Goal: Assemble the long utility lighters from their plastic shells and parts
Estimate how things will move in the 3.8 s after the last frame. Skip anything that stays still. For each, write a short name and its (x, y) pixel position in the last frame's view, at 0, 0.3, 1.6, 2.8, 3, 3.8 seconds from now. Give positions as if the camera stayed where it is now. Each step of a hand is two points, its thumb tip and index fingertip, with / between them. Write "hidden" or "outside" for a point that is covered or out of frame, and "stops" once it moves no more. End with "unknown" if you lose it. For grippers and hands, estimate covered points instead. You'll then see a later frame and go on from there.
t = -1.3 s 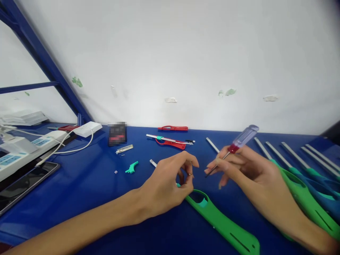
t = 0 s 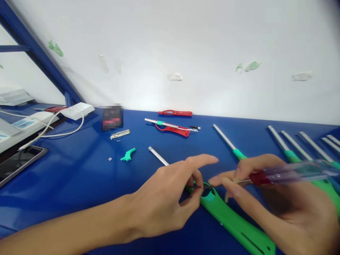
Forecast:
green utility lighter: (211, 200) (211, 200) (204, 191) (193, 186) stops
screwdriver with clear and red handle: (260, 178) (261, 175) outside (339, 245) (334, 247) hidden
tiny screw: (202, 187) (204, 186) (283, 251) hidden hidden hidden
left hand: (195, 188)/(218, 163) (196, 187)/(219, 163) (263, 241)/(314, 211) (262, 240)/(273, 241) (276, 240)/(273, 249) (271, 242)/(274, 244)
right hand: (224, 186)/(232, 182) (224, 180)/(232, 179) (317, 246)/outside outside outside unknown

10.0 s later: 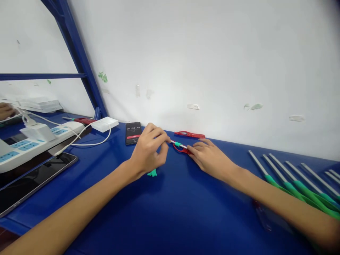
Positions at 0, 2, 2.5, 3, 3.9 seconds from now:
red lighter half shell: (185, 151) (227, 190) stops
metal nozzle tube with teal collar and wires: (180, 145) (207, 166) (204, 159) (200, 161) (202, 169)
left hand: (178, 146)/(176, 135) (183, 157)/(191, 160) (180, 155)/(187, 157) (176, 156)/(184, 159) (182, 164)/(191, 164)
right hand: (186, 162)/(186, 153) (244, 176)/(236, 169) (245, 175)/(237, 173) (244, 178)/(236, 180) (246, 180)/(241, 183)

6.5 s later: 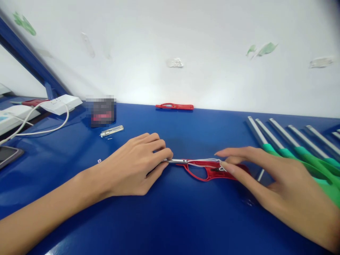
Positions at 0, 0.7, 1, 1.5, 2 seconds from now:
metal nozzle tube with teal collar and wires: (175, 161) (175, 160) (175, 159) (178, 153) (183, 160)
left hand: (167, 157)/(167, 164) (170, 158)/(168, 164) (169, 156)/(168, 162) (168, 152)/(173, 153) (171, 159)/(179, 159)
right hand: (224, 164)/(217, 158) (226, 162)/(221, 170) (226, 162)/(218, 167) (224, 161)/(216, 160) (225, 165)/(222, 170)

